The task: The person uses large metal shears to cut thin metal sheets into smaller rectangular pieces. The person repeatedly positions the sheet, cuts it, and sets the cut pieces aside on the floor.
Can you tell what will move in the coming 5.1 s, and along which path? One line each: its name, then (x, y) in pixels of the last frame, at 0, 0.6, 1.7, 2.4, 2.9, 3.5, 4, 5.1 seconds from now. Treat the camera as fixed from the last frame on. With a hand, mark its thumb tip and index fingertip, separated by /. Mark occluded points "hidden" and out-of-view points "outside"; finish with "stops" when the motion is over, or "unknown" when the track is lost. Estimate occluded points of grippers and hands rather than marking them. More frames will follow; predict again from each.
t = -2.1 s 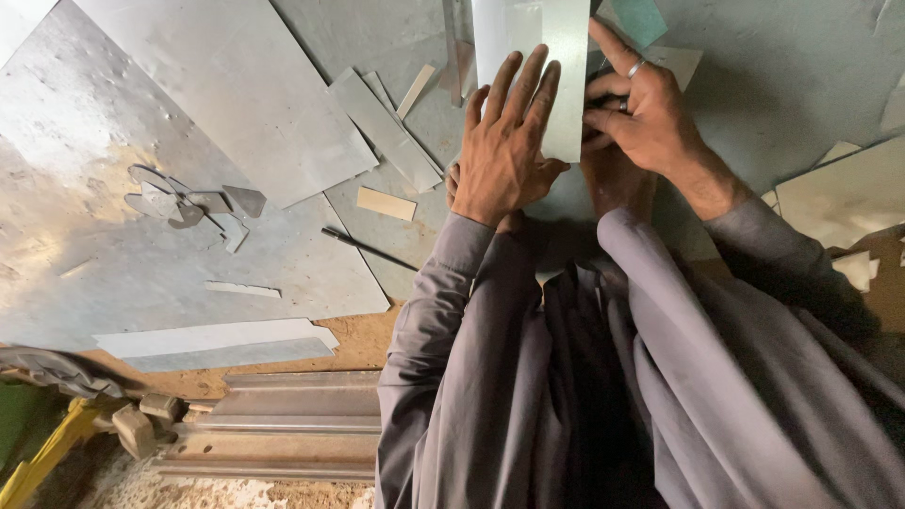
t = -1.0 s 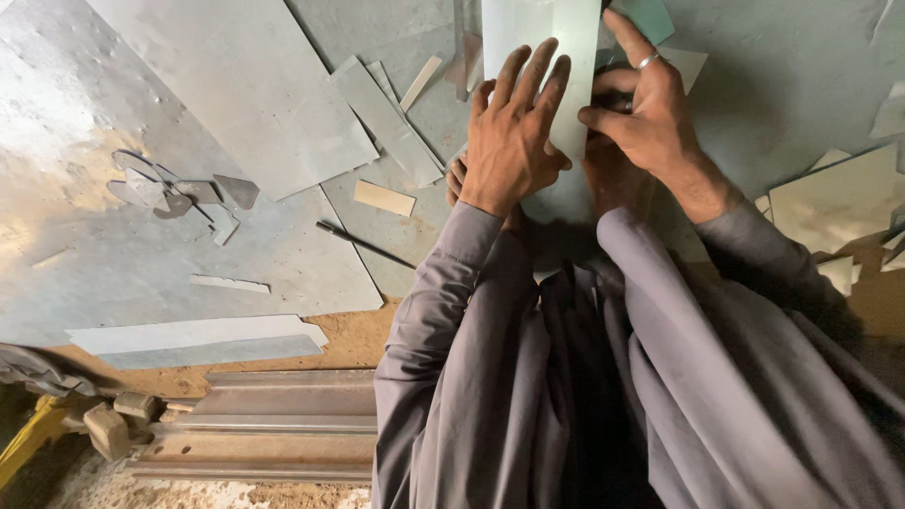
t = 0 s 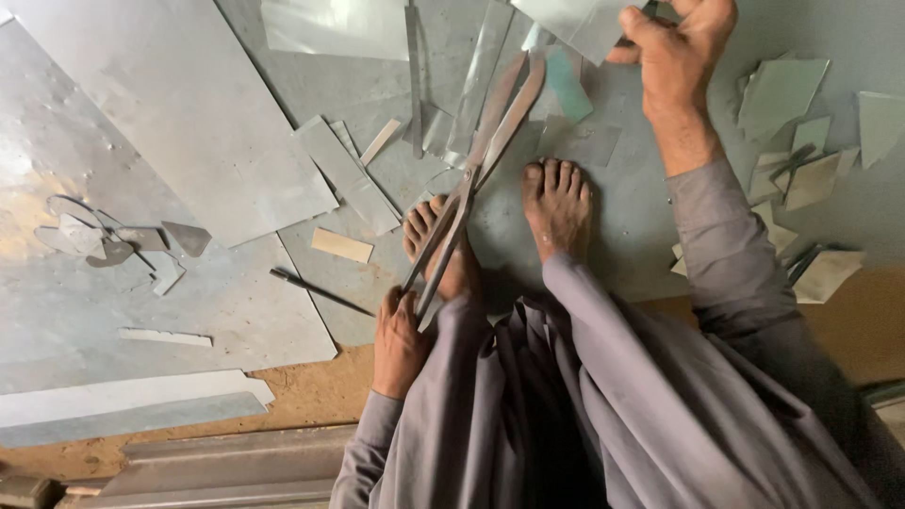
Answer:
large metal shears: (471, 181) (486, 159) (499, 143) (515, 140) (511, 142) (508, 147) (501, 148) (511, 127)
small rectangular metal sheet: (568, 17) (508, 59) (530, 37) (524, 53) (521, 52) (506, 59) (505, 57) (488, 57)
metal template strip: (608, 28) (565, 73) (590, 36) (579, 61) (568, 72) (555, 80) (553, 85) (395, 167)
left hand: (432, 322)/(410, 291) (435, 314)/(428, 276) (437, 271)/(410, 272) (462, 273)/(438, 278) (447, 264)/(429, 268) (450, 262)/(430, 269) (451, 259)/(433, 265) (402, 187)/(387, 195)
right hand: (632, 18)/outside (564, 93)/(620, 14) (561, 87)/outside (557, 116)/(619, 28) (549, 120)/(612, 33) (537, 127)/(599, 43) (536, 128)/(596, 45) (494, 112)/(516, 47)

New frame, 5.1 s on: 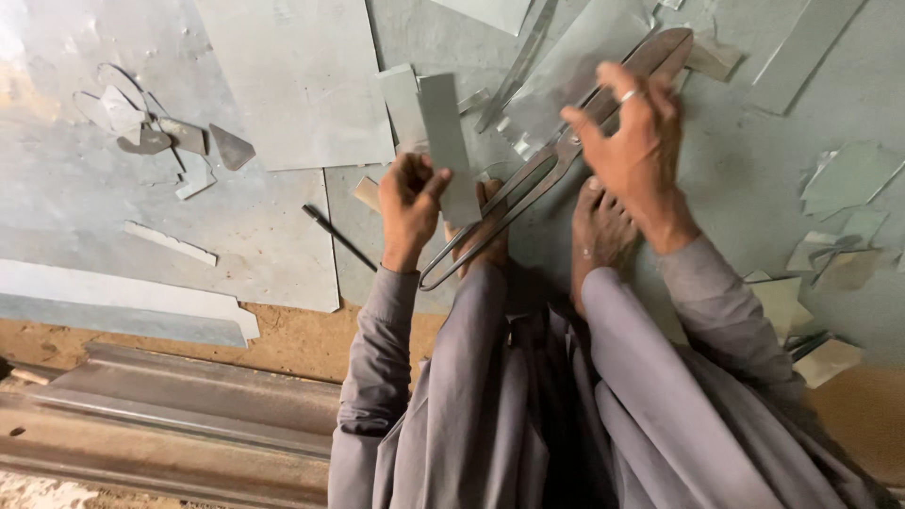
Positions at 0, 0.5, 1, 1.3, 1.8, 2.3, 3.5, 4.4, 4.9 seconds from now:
small rectangular metal sheet: (573, 71) (603, 67) (593, 150) (603, 153) (569, 131) (569, 132) (623, 121) (616, 92) (616, 88)
metal template strip: (448, 148) (392, 142) (565, 154) (574, 154) (581, 160) (581, 162) (643, 132) (647, 103) (655, 104)
cut metal strip: (404, 110) (420, 136) stops
left hand: (449, 169)/(432, 173) (405, 170)/(395, 157) (563, 184)/(546, 154) (568, 232)/(569, 156) (552, 238)/(583, 165) (555, 239)/(584, 168) (459, 256)/(469, 232) (461, 296)/(462, 257) (465, 276)/(440, 251)
right hand: (562, 123)/(602, 70) (622, 84)/(678, 50) (599, 143)/(619, 120) (597, 190)/(627, 126) (588, 194)/(619, 125) (588, 194)/(620, 124) (644, 149)/(689, 93) (642, 120)/(717, 66) (643, 125)/(726, 62)

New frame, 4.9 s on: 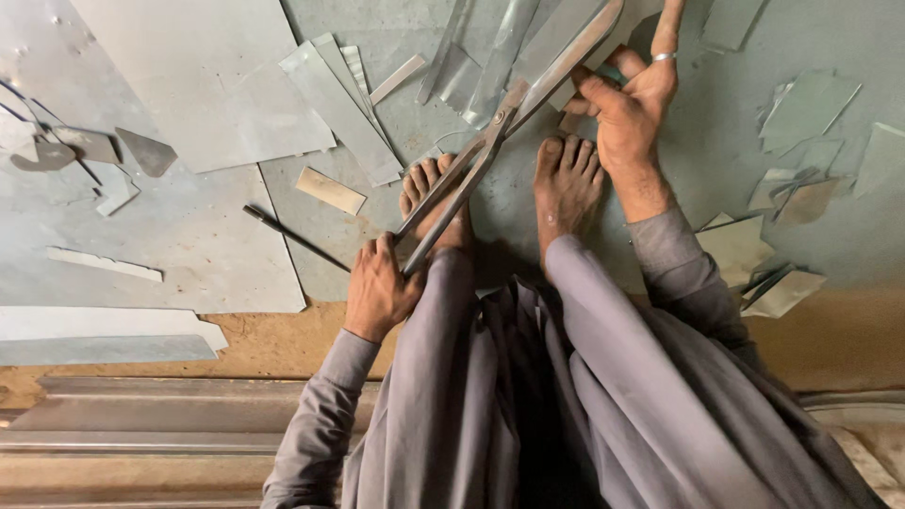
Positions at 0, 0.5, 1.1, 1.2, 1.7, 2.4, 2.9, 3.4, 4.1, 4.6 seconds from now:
large metal shears: (501, 123) (510, 128) (543, 116) (544, 114) (537, 115) (528, 122) (529, 96) stops
small rectangular metal sheet: (554, 45) (539, 52) (524, 63) (521, 60) (519, 63) (500, 74) (471, 40) stops
metal template strip: (601, 59) (633, 25) (629, 44) (629, 42) (623, 51) (605, 58) (617, 65) (458, 164) (487, 144) (577, 140)
cut metal strip: hidden hidden hidden hidden hidden hidden hidden (443, 152) (361, 107) (361, 107)
large L-shaped metal sheet: (212, 78) (212, 78) (212, 78) (212, 78) (212, 78) (212, 78) (212, 78) (212, 78) (212, 78) (194, 45)
left hand: (421, 263)/(392, 239) (424, 248)/(395, 247) (449, 247)/(426, 253) (458, 248)/(433, 255) (451, 238)/(429, 246) (448, 232)/(428, 239) (464, 232)/(421, 238) (444, 177)/(430, 176) (412, 163)/(389, 144) (233, 93)/(148, 99)
right hand: (589, 85)/(674, 5) (584, 72)/outside (588, 99)/outside (585, 99)/(686, 2) (584, 101)/(679, 5) (566, 111)/(661, 20) (581, 134)/(660, 40) (469, 208)/(467, 148) (478, 164)/(473, 131) (565, 142)/(563, 130)

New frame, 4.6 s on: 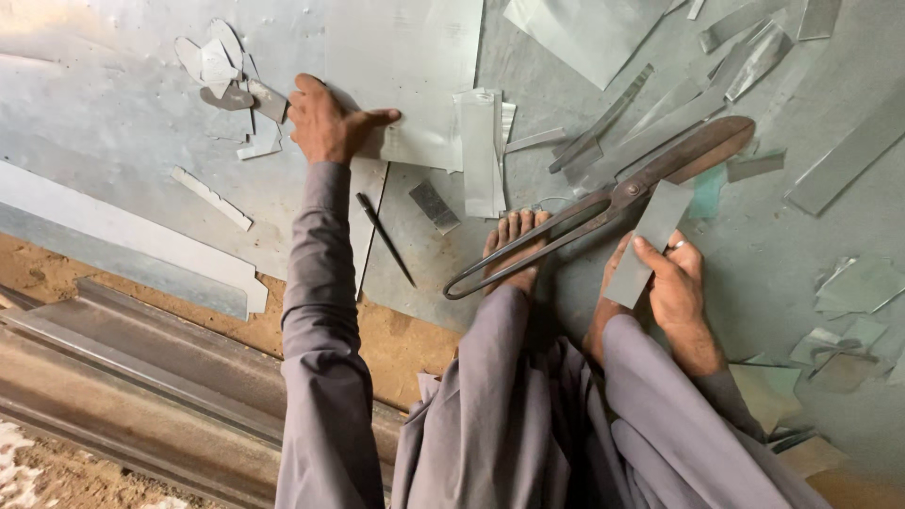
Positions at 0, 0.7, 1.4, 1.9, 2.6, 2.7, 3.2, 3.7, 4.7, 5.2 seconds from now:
large metal shears: (632, 189) (632, 189) hidden hidden hidden hidden hidden (600, 209) (522, 238) (570, 210)
metal template strip: (649, 243) (686, 244) (670, 190) (662, 188) (659, 184) (659, 184) (654, 187) (669, 185) (717, 162) (706, 185)
large L-shaped metal sheet: (400, 71) outside (690, 62) (688, 72) (691, 77) (690, 78) (681, 82) (656, 92) (655, 102) (603, 95)
thin dark metal scribe: (385, 239) (385, 239) (385, 239) (385, 239) (385, 239) (385, 239) (385, 239) (385, 239) (395, 198) (363, 266)
left hand: (387, 114)/(320, 93) (455, 160)/(448, 180) (626, 226)/(623, 199) (664, 207)/(645, 157) (660, 203)/(645, 155) (661, 204)/(645, 156) (658, 207)/(644, 161) (567, 246)/(567, 201) (420, 349)/(433, 313) (451, 317)/(464, 289)
right hand: (639, 241)/(639, 233) (687, 262)/(701, 235) (714, 230)/(735, 214) (682, 242)/(673, 233) (679, 239)/(672, 225) (680, 240)/(671, 226) (667, 233)/(666, 227) (682, 215)/(717, 200) (744, 196)/(785, 190) (732, 221)/(771, 211)

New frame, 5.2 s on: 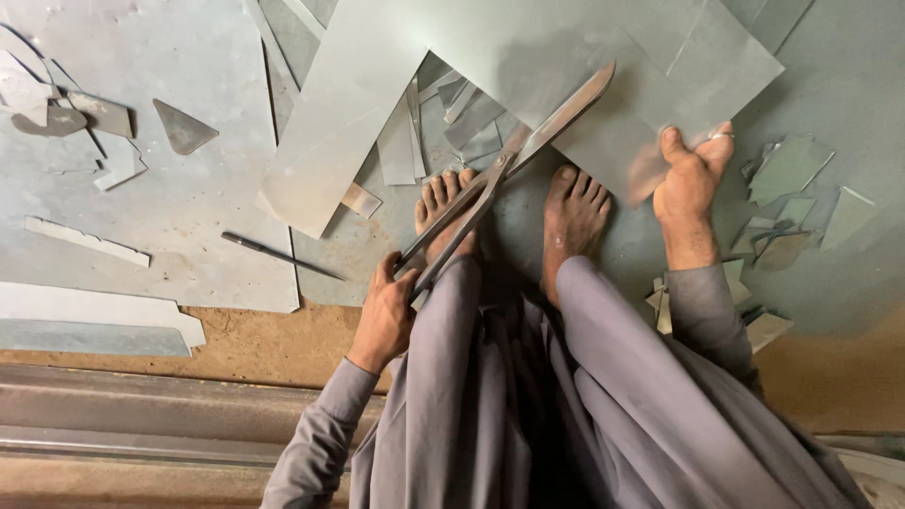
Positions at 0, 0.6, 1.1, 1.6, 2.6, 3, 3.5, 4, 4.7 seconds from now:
large metal shears: (503, 163) (477, 167) (469, 170) (459, 169) (495, 176) (502, 170) (501, 165) (500, 157) (504, 153)
metal template strip: (636, 99) (617, 113) (618, 103) (617, 91) (628, 115) (643, 104) (662, 97) (676, 104) (683, 92)
large L-shaped metal sheet: (502, 35) (498, 28) (489, 19) outside (498, 62) (542, 76) (624, 108) (646, 114) (654, 102)
left hand: (411, 304)/(417, 272) (394, 305)/(409, 279) (396, 303)/(410, 275) (400, 298)/(410, 277) (432, 307)/(429, 293) (415, 314)/(428, 298) (412, 317)/(429, 305) (410, 316)/(426, 306) (434, 294)/(409, 256)
right hand: (667, 133)/(704, 113) (636, 129)/(650, 133) (636, 127)/(644, 132) (639, 122)/(649, 116) (658, 144)/(698, 131) (672, 142)/(702, 144) (682, 135)/(732, 119) (695, 123)/(739, 107) (699, 116)/(757, 96)

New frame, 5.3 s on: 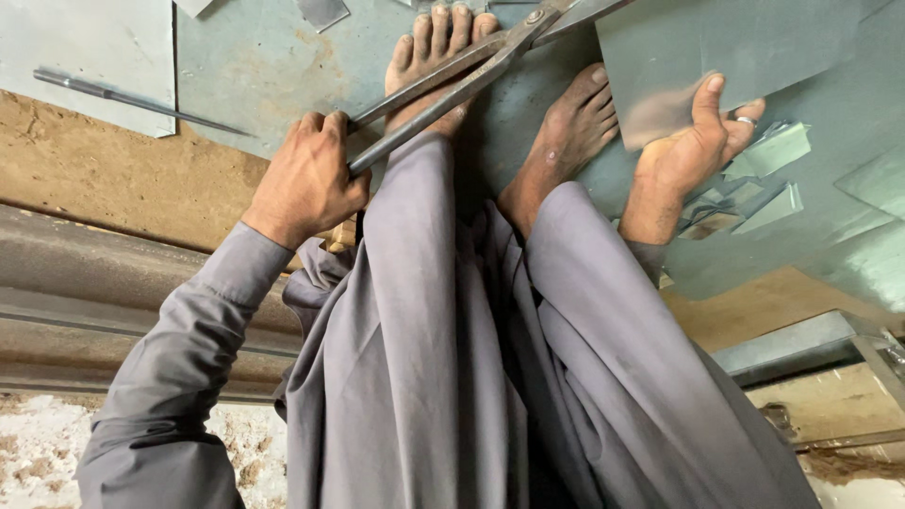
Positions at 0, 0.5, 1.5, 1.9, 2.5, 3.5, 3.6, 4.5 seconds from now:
large metal shears: (534, 21) (534, 21) (541, 20) (546, 19) (576, 5) (578, 22) (578, 13) (575, 15)
metal template strip: (707, 45) (713, 21) (731, 11) (718, 23) (726, 15) (700, 46) (702, 37) (694, 41)
large L-shaped metal sheet: (672, 40) (679, 3) outside outside outside outside outside outside
left hand: (361, 168)/(339, 134) (360, 153)/(331, 135) (371, 144)/(331, 127) (380, 131)/(340, 136) (397, 108)/(362, 105) (414, 113)/(385, 88) (415, 116)/(386, 89) (425, 88)/(382, 85)
right hand: (716, 84)/(748, 87) (720, 81)/(746, 86) (721, 77)/(754, 82) (710, 86)/(749, 84) (710, 85)/(745, 88) (681, 101)/(713, 100) (681, 100)/(712, 101) (680, 101)/(705, 104)

